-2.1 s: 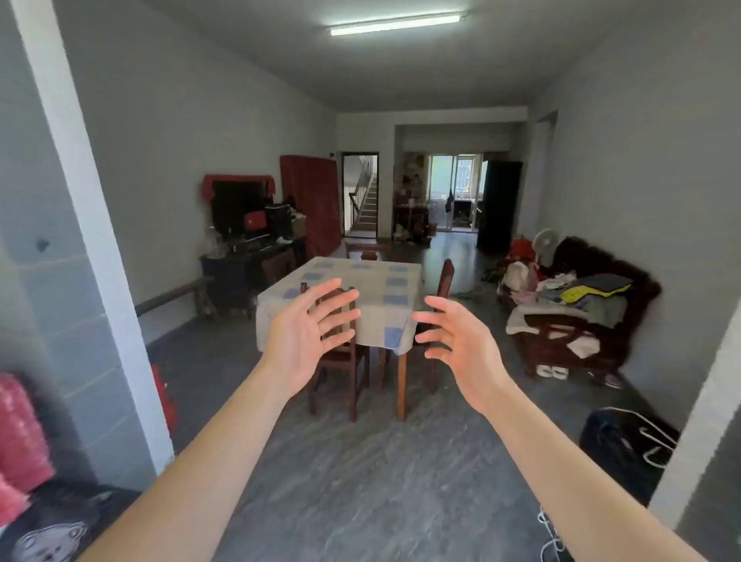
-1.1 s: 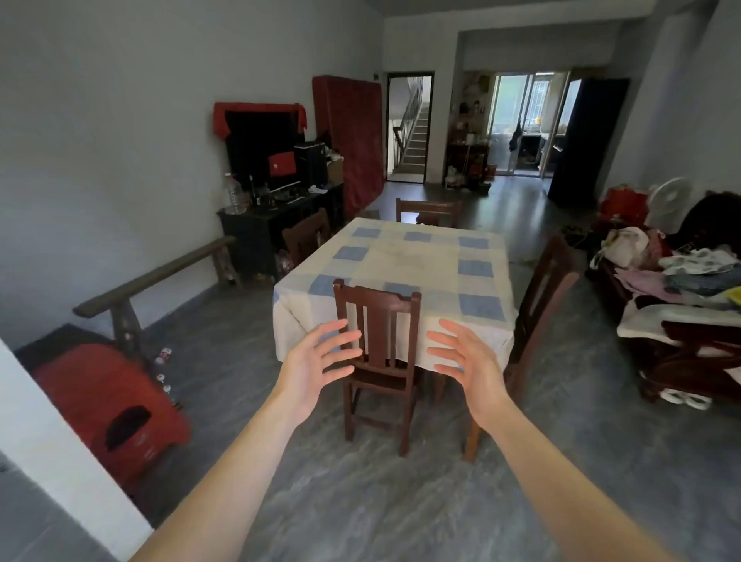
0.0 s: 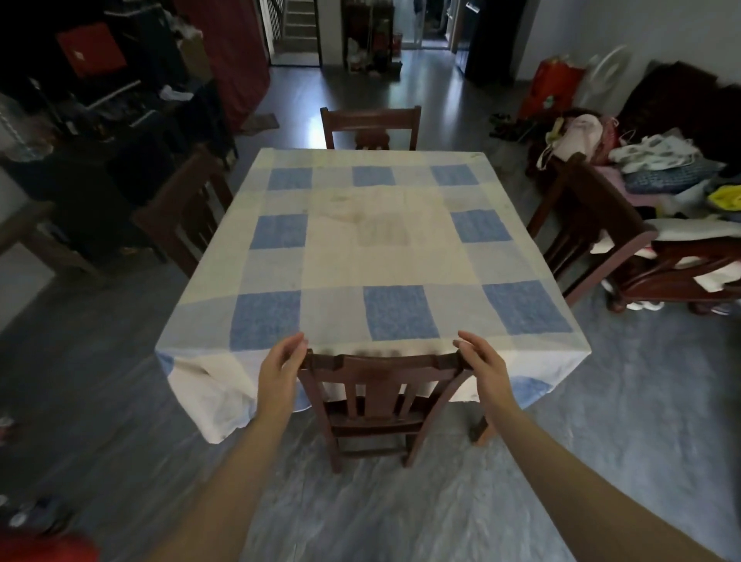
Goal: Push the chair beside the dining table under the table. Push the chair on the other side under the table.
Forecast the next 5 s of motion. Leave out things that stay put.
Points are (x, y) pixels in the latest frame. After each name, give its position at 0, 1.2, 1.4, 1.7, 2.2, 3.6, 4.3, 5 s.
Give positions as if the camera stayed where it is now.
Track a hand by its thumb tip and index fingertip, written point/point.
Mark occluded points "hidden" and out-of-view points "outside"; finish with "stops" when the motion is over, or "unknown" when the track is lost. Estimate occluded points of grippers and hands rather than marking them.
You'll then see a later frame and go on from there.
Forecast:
dark wooden chair with straight slats: (376, 403) (377, 542) (378, 557) outside outside stops
left hand: (304, 348)/(307, 341) outside outside outside (735, 521)/outside outside (719, 104)/(704, 106) (654, 191)/(640, 192)
right hand: (460, 346)/(455, 338) outside outside outside outside outside outside/(729, 82) (592, 139)/(586, 144)

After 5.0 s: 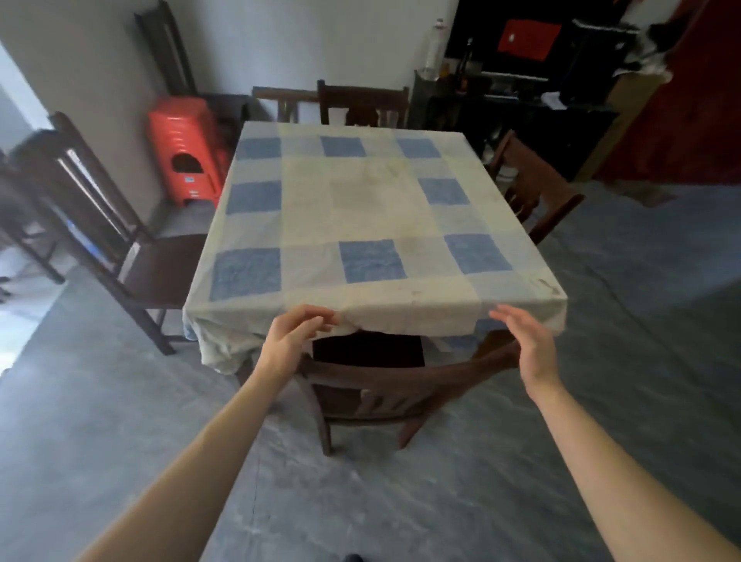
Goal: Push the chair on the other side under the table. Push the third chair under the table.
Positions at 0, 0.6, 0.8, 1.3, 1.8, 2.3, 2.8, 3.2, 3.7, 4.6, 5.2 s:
dark wooden chair with carved back: (380, 388) (390, 389) (393, 408) (395, 494) (461, 454) stops
left hand: (321, 319)/(334, 318) (313, 347)/(314, 364) (310, 380)/(310, 394) (299, 496)/(303, 524) (370, 410)/(390, 410) outside outside outside (727, 83)/(725, 85) (590, 109)/(578, 106) (589, 170)/(574, 168)
right hand: (506, 318)/(492, 313) (502, 333)/(507, 351) (507, 362)/(515, 379) (544, 469)/(556, 495) (650, 427)/(618, 428) outside outside outside outside (590, 79)/(575, 85) (527, 113)/(519, 119)

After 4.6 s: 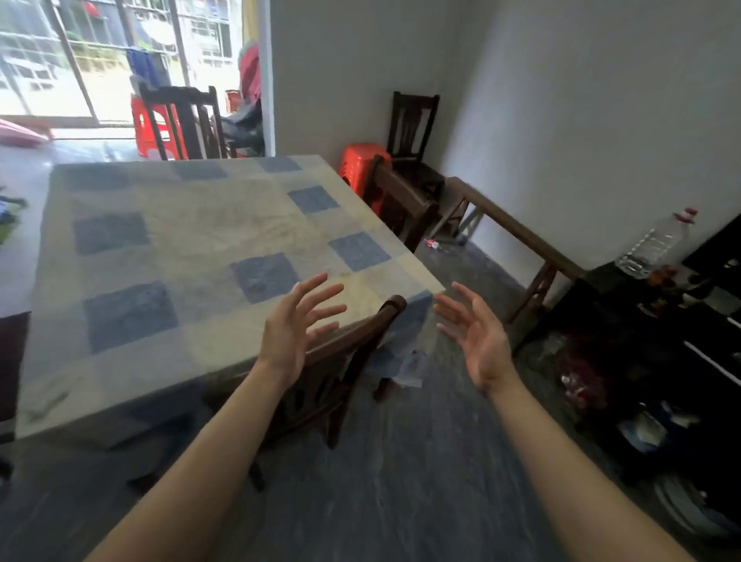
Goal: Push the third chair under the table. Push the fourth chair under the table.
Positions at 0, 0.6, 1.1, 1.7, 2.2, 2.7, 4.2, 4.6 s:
dark wooden chair with carved back: (318, 382) (318, 382) (316, 378) (334, 429) (365, 549) outside hidden hidden
left hand: (299, 283)/(327, 278) (197, 350)/(223, 340) (211, 370)/(227, 376) (210, 439)/(231, 438) outside outside outside (680, 196)/(680, 193)
right hand: (472, 298)/(451, 289) (392, 278)/(379, 277) (377, 304)/(377, 309) (401, 348)/(407, 351) (452, 435)/(460, 445) (470, 467)/(479, 478) outside outside

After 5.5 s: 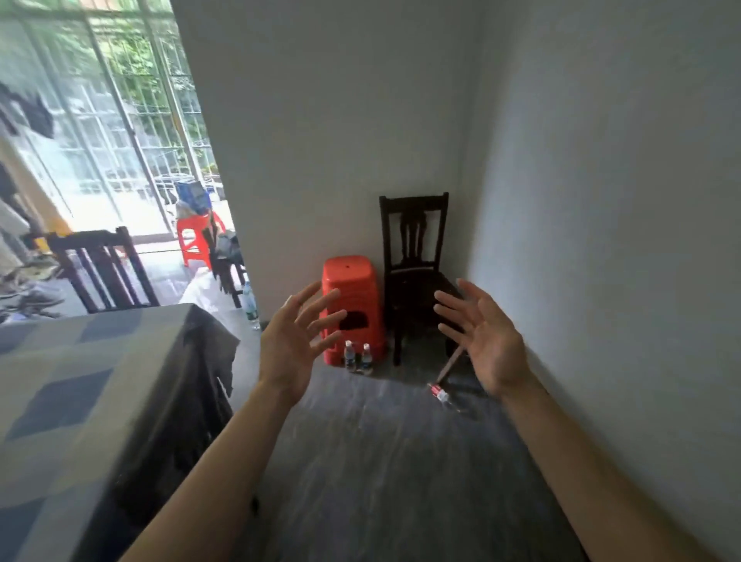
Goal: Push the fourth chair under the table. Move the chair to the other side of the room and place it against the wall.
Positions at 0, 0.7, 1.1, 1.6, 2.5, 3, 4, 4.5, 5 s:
dark wooden chair with carved back: (218, 411) (218, 411) (218, 411) (218, 411) (216, 409) (272, 398) (302, 374) (336, 272) (336, 272)
left hand: (295, 299)/(321, 288) (174, 260)/(181, 257) (77, 350)/(89, 337) (93, 489)/(87, 471) (158, 473)/(168, 457) (254, 476)/(263, 460) (291, 473)/(296, 453) (194, 392)/(179, 383) (179, 403)/(109, 414)
right hand: (479, 296)/(458, 283) (283, 232)/(268, 236) (201, 272)/(189, 279) (177, 331)/(166, 335) (202, 341)/(210, 341) (266, 338)/(276, 338) (287, 335)/(298, 337) (233, 282)/(225, 293) (168, 284)/(139, 302)

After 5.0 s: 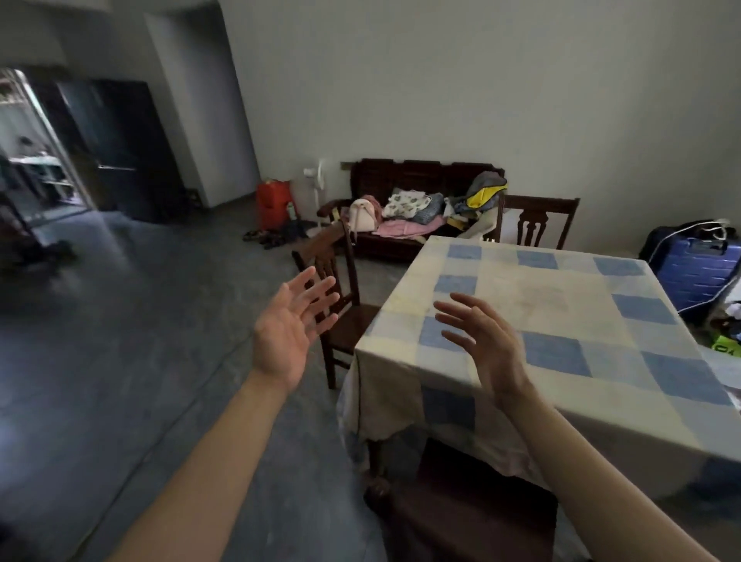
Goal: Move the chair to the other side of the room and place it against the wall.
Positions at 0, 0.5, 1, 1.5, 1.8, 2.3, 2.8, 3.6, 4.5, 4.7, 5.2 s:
dark wooden chair with carved back: (344, 304) (344, 304) (344, 304) (344, 304) (344, 304) (344, 304) (344, 304) (344, 304) (343, 300) (345, 299) (337, 289)
left hand: (285, 286)/(312, 274) (142, 279)/(172, 268) (95, 251)/(121, 241) (145, 203)/(162, 200) (165, 188)/(179, 185) (221, 173)/(233, 173) (290, 178)/(297, 181) (345, 192)/(348, 199) (348, 226)/(346, 228) (347, 229)/(343, 228) (344, 216)/(338, 217)
right hand: (467, 302)/(450, 292) (301, 271)/(291, 264) (223, 230)/(215, 225) (235, 197)/(232, 195) (241, 185)/(238, 184) (261, 176)/(265, 175) (315, 192)/(319, 189) (319, 218)/(326, 217) (307, 257)/(314, 256) (306, 256)/(313, 255) (306, 246)/(303, 244)

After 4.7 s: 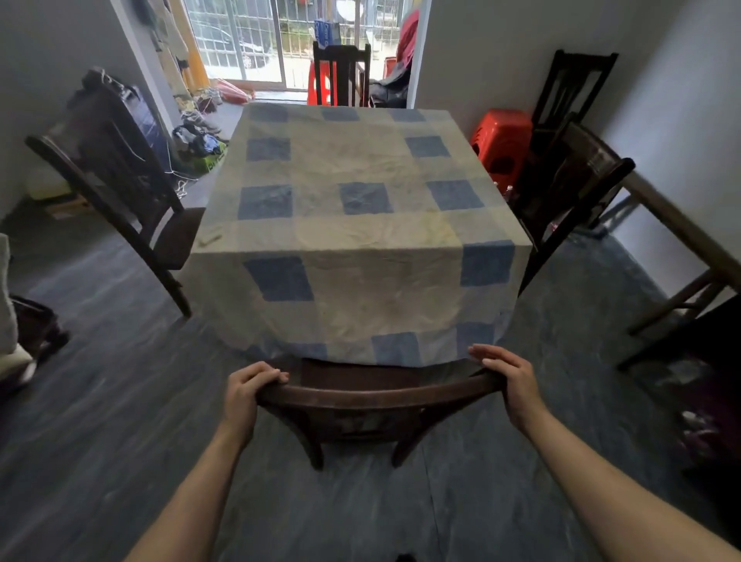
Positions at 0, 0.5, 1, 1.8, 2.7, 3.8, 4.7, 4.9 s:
dark wooden chair with carved back: (361, 409) (359, 422) (288, 547) hidden hidden hidden hidden hidden
left hand: (278, 375)/(284, 383) (243, 384)/(256, 402) outside unknown
right hand: (483, 365)/(474, 349) (490, 354)/(485, 369) (359, 380)/(365, 401) unknown

